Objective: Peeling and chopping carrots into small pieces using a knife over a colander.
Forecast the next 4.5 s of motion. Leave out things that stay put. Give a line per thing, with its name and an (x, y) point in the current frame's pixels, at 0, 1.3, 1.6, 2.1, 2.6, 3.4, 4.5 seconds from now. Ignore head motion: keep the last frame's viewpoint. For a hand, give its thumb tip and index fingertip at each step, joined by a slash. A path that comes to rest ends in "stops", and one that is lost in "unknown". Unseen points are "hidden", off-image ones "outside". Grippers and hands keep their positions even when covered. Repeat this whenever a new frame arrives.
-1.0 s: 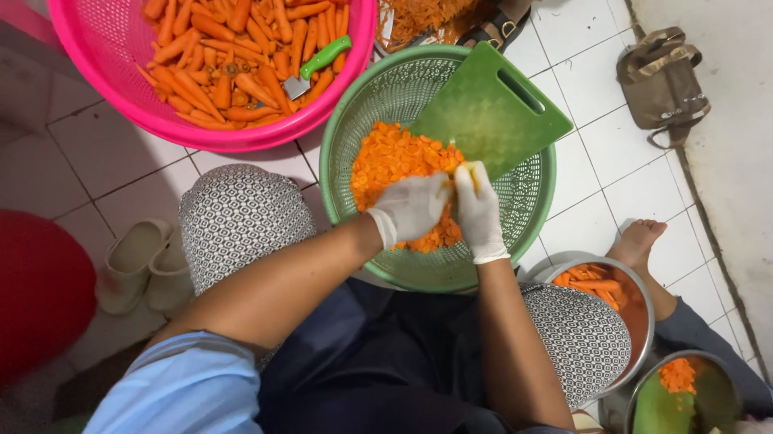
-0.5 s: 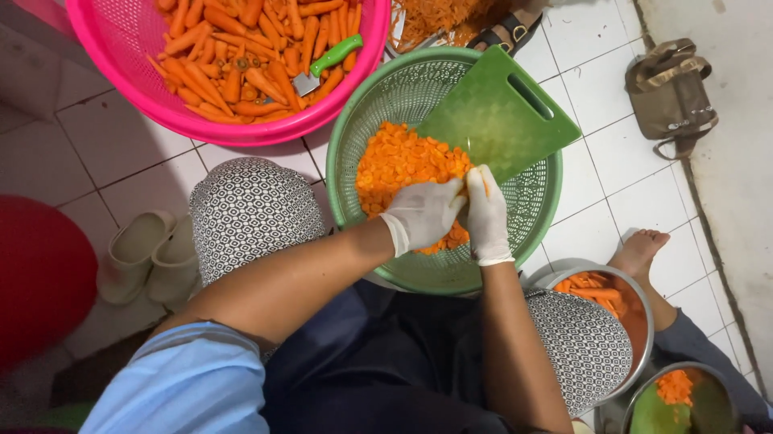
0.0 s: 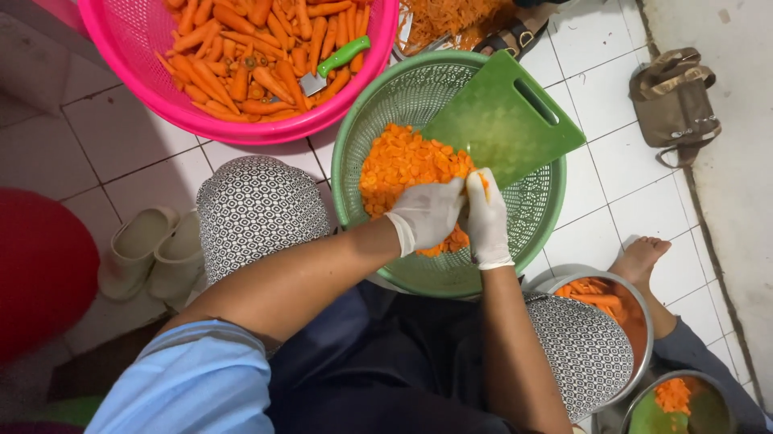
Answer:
carrot piece: (482, 182) (483, 185) (487, 187) (480, 183) (479, 186) (489, 180) (498, 189)
left hand: (454, 201)/(451, 201) (466, 197)/(457, 199) (457, 204)/(449, 210) (453, 197)/(445, 203) (449, 208)/(448, 206) (466, 187)/(462, 186) (473, 193)/(481, 190)
right hand: (473, 174)/(464, 187) (471, 172)/(465, 189) (472, 189)/(468, 186) (469, 175)/(461, 179) (473, 170)/(466, 190) (480, 191)/(488, 163) (480, 191)/(489, 173)

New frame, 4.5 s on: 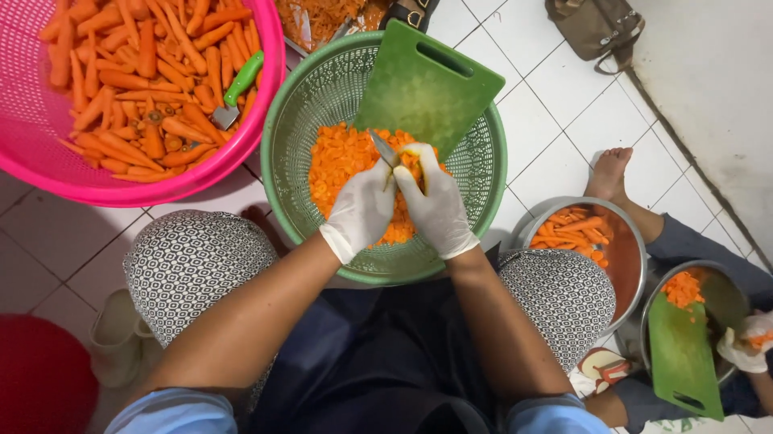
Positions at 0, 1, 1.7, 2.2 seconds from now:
left hand: (391, 176)/(400, 170) (389, 178)/(393, 183) (391, 184)/(394, 195) (399, 186)/(397, 196)
right hand: (394, 173)/(399, 152) (392, 175)/(401, 156) (392, 176)/(401, 160) (391, 174)/(402, 168)

